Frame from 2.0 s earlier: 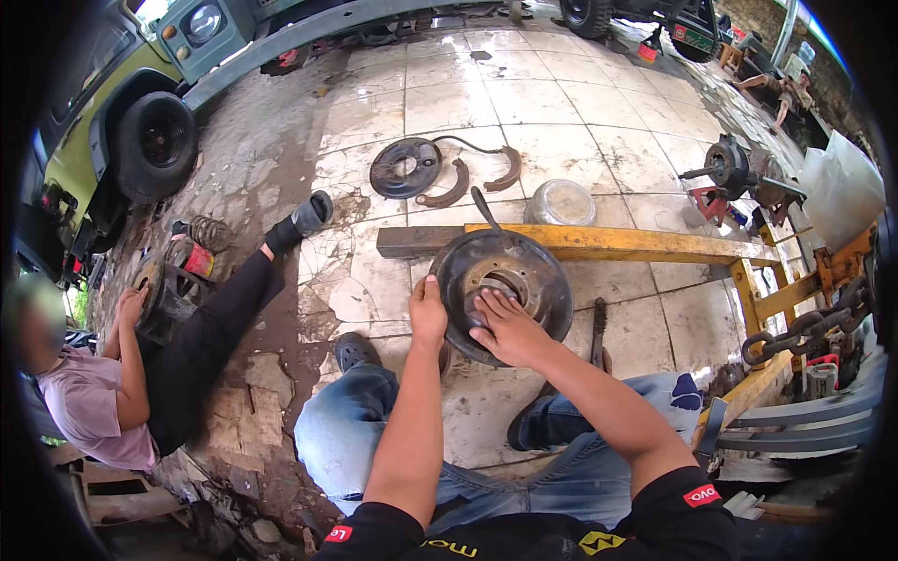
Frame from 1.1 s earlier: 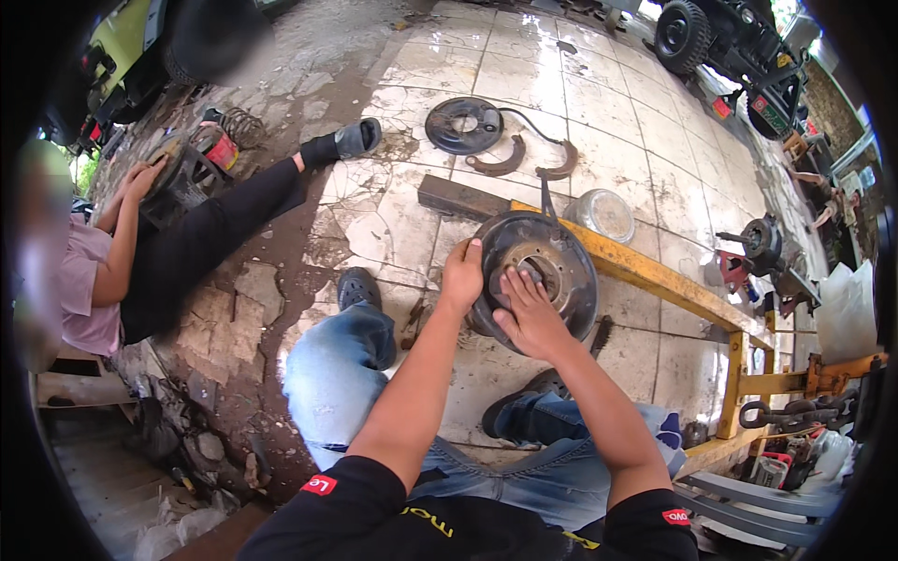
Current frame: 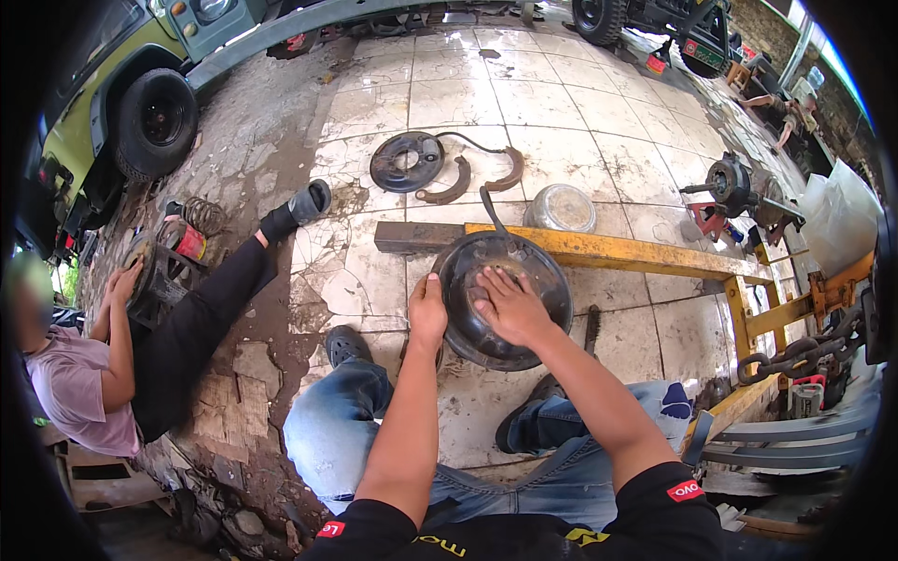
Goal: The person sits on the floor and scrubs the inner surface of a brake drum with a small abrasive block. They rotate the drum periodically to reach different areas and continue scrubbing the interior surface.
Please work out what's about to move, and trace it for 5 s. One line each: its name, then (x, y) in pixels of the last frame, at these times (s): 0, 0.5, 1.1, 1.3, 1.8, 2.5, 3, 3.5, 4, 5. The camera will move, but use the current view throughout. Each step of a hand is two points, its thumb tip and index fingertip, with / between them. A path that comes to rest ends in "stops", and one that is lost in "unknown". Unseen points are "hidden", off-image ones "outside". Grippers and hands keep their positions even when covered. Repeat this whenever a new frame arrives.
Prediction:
small brown abrasive pad: (487, 283) (489, 307) (525, 274) (500, 267) (499, 265) (545, 282) (525, 310) (543, 302) (528, 317) (513, 321)
right hand: (480, 301)/(492, 273) (489, 336)/(484, 308) (519, 295)/(526, 271) (489, 284)/(495, 261) (491, 276)/(502, 257) (538, 293)/(538, 277) (511, 333)/(524, 307) (529, 320)/(542, 294) (526, 340)/(529, 310) (503, 351)/(517, 313)

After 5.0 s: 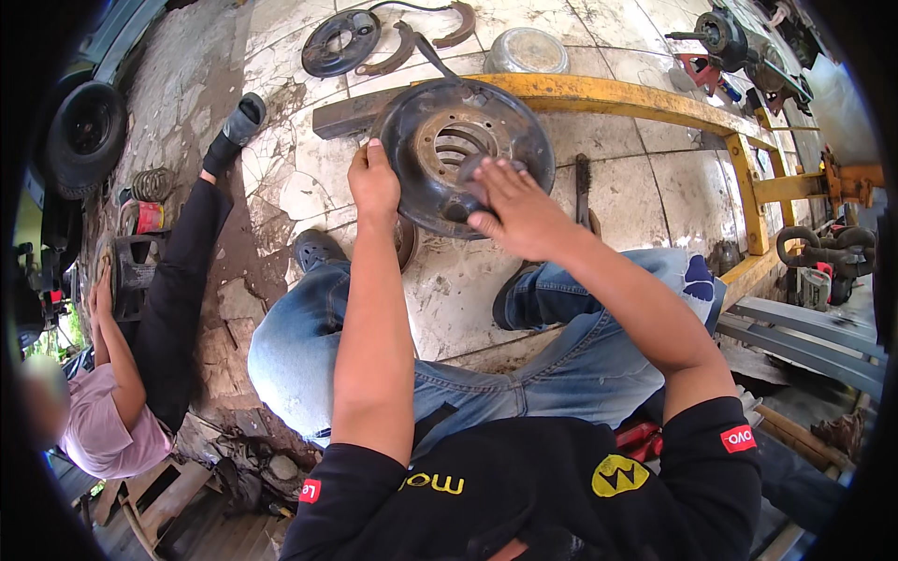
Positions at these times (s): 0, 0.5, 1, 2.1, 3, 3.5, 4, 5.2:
small brown abrasive pad: (480, 180) (447, 171) (433, 159) (464, 122) (455, 151) (456, 176) (440, 138) (499, 136)
right hand: (473, 216)/(484, 169) (450, 222)/(451, 171) (427, 210)/(431, 161) (440, 150)/(461, 116) (442, 181)/(442, 146) (465, 206)/(467, 189) (430, 182)/(433, 141) (475, 164)/(506, 125)

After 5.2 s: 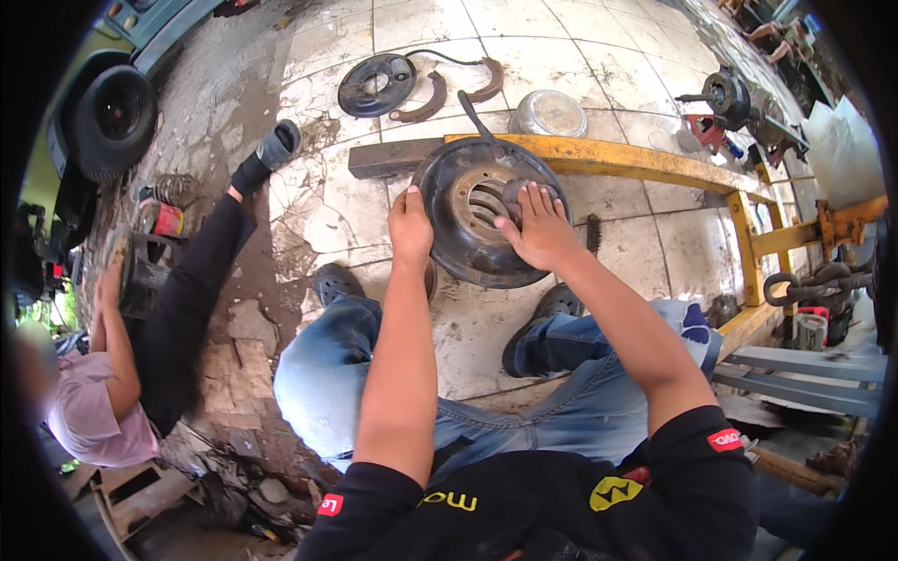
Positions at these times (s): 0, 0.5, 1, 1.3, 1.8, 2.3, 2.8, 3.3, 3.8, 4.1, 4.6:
small brown abrasive pad: (521, 196) (492, 184) (495, 177) (502, 181) (500, 183) (489, 180) (488, 176) (487, 177) (484, 180) (472, 192) (478, 183)
right hand: (498, 221)/(527, 186) (463, 214)/(481, 179) (466, 198)/(490, 167) (465, 200)/(493, 171) (464, 200)/(491, 173) (458, 203)/(477, 175) (459, 197)/(483, 169) (460, 200)/(481, 171) (461, 204)/(480, 174) (456, 214)/(474, 179) (458, 206)/(478, 173)

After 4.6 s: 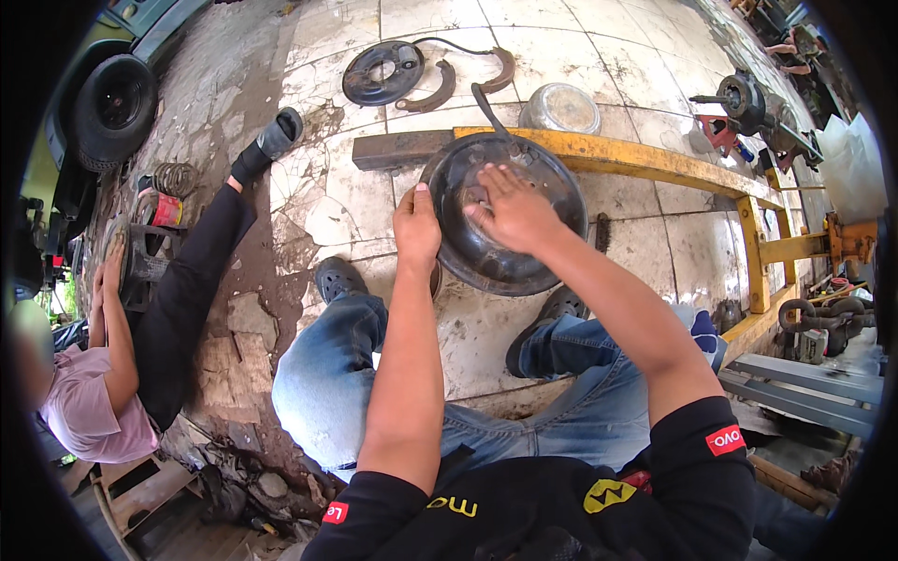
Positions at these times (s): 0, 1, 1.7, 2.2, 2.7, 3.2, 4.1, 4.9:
small brown abrasive pad: (492, 178) (511, 171) (516, 169) (512, 169) (510, 167) (508, 171) (495, 240) (548, 207)
right hand: (471, 202)/(493, 167) (476, 196)/(500, 163) (482, 199)/(499, 167) (480, 194)/(498, 162) (480, 195)/(495, 165) (483, 190)/(500, 163) (497, 271)/(495, 231) (538, 232)/(553, 197)

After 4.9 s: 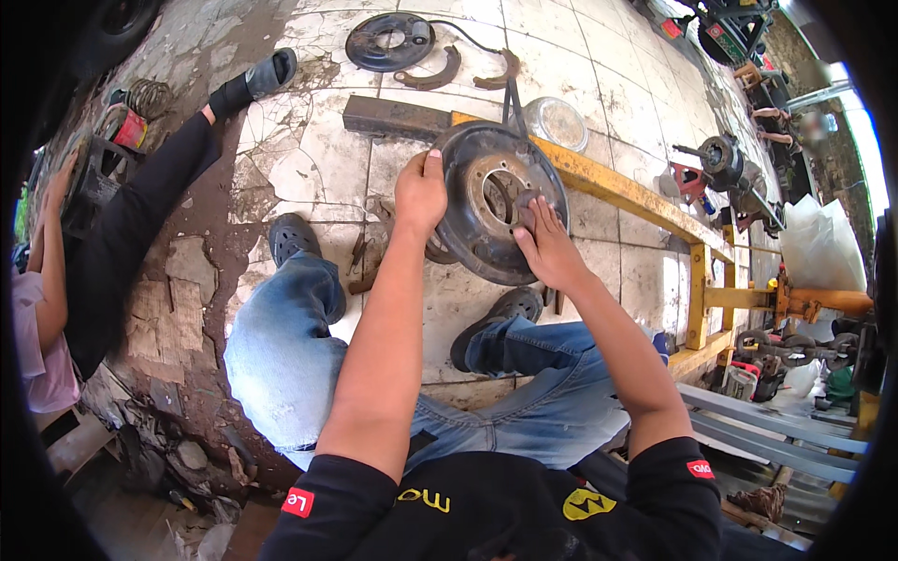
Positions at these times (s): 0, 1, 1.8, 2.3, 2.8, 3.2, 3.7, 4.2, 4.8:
small brown abrasive pad: (530, 209) (508, 238) (495, 185) (520, 221) (541, 219) (493, 194) (505, 170) (527, 179) (586, 239)
left hand: (434, 152)/(437, 157) (435, 151)/(439, 156) (431, 148)/(435, 154) (423, 153)/(426, 159) (424, 152)/(425, 160) (423, 149)/(430, 155) (425, 154)/(427, 159) (423, 150)/(423, 156) (410, 149)/(415, 160)
right hand: (518, 230)/(536, 201) (506, 265)/(506, 224) (468, 203)/(491, 176) (502, 249)/(523, 208) (504, 255)/(523, 214) (459, 227)/(473, 185) (485, 183)/(489, 160) (505, 179)/(508, 168) (600, 234)/(584, 236)

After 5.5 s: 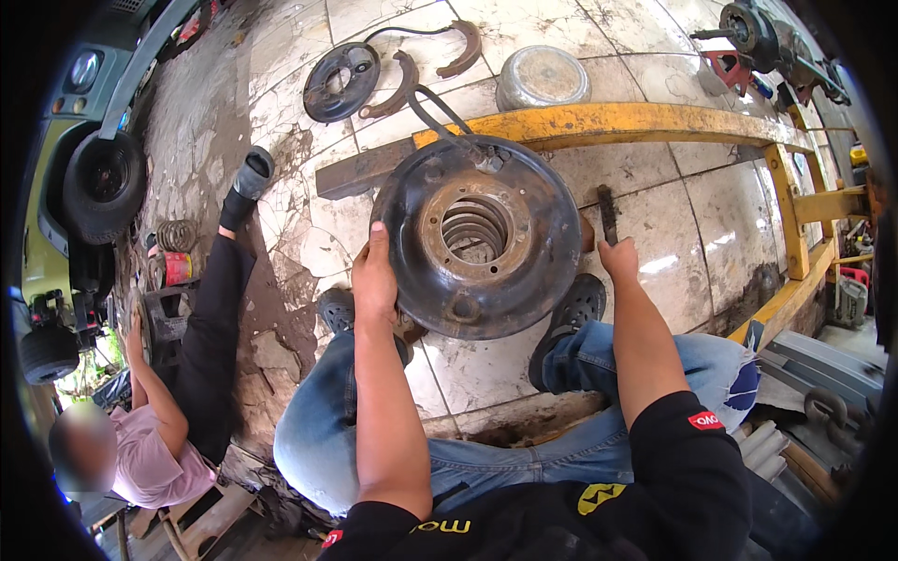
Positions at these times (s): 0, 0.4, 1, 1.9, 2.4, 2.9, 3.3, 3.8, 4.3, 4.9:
round black brake drum plate with rusty centre: (476, 234) (477, 225) (397, 227) (389, 235) (389, 249) (392, 245) stops
wire brush: (608, 222) (591, 238) (606, 309) (358, 363) (383, 364) (404, 381) (475, 341) (394, 364) (496, 333) (476, 323)
left hand: (374, 221)/(380, 233) (393, 214)/(411, 226) (290, 219)/(313, 208) (283, 215)/(314, 204) (292, 233)/(321, 221) (287, 230)/(317, 220) (286, 226)/(315, 217) (282, 228)/(311, 217) (283, 232)/(310, 222) (291, 229)/(321, 223)
right hand: (601, 243)/(621, 245) (573, 196)/(572, 206) (550, 188)/(550, 183) (440, 280)/(441, 224) (474, 237)/(463, 186) (502, 239)/(480, 199) (539, 224)/(519, 182) (481, 303)/(458, 264) (529, 245)/(517, 196) (515, 241)/(514, 196)

